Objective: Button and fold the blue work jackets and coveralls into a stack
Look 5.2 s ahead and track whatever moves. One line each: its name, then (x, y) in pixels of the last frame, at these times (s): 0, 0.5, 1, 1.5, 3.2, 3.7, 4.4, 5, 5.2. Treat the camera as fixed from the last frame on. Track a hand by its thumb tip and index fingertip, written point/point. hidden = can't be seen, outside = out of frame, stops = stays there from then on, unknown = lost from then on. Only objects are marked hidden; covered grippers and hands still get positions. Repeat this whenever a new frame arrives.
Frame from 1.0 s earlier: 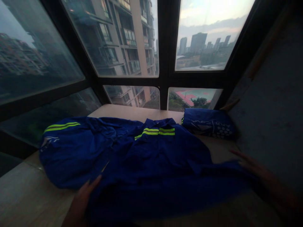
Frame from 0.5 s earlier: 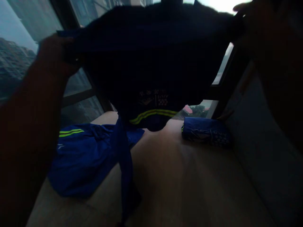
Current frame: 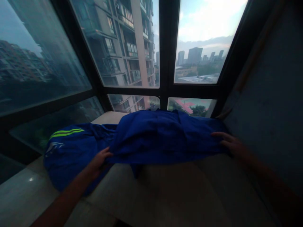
blue work jacket with neon stripes: (161, 134) (165, 162) (164, 162) (166, 160) (165, 176) (164, 171) (160, 166) (164, 170) (163, 170)
left hand: (113, 153)/(115, 148) (123, 201)/(130, 187) (150, 198)/(156, 189) (153, 206)/(159, 205) (120, 156)/(120, 150) (125, 141)/(120, 137) (114, 117)/(112, 115) (135, 146)/(132, 137) (130, 146)/(125, 143)
right hand: (218, 139)/(211, 134) (229, 180)/(221, 171) (187, 194)/(178, 189) (195, 195)/(188, 192) unknown

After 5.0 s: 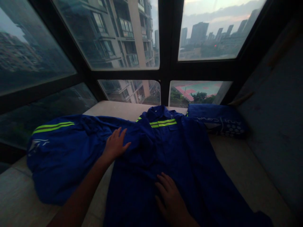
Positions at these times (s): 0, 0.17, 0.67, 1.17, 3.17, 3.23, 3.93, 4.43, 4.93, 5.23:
left hand: (130, 142)/(127, 131) (124, 142)/(119, 137) (121, 142)/(117, 136) (153, 209)/(159, 202) (121, 144)/(121, 143) (121, 146)/(120, 144) (118, 147)/(116, 138) (131, 134)/(132, 128) (146, 130)/(141, 124) (147, 135)/(143, 128)
right hand: (160, 197)/(154, 185) (160, 197)/(154, 185) (160, 194)/(154, 183) (177, 195)/(169, 190) unknown

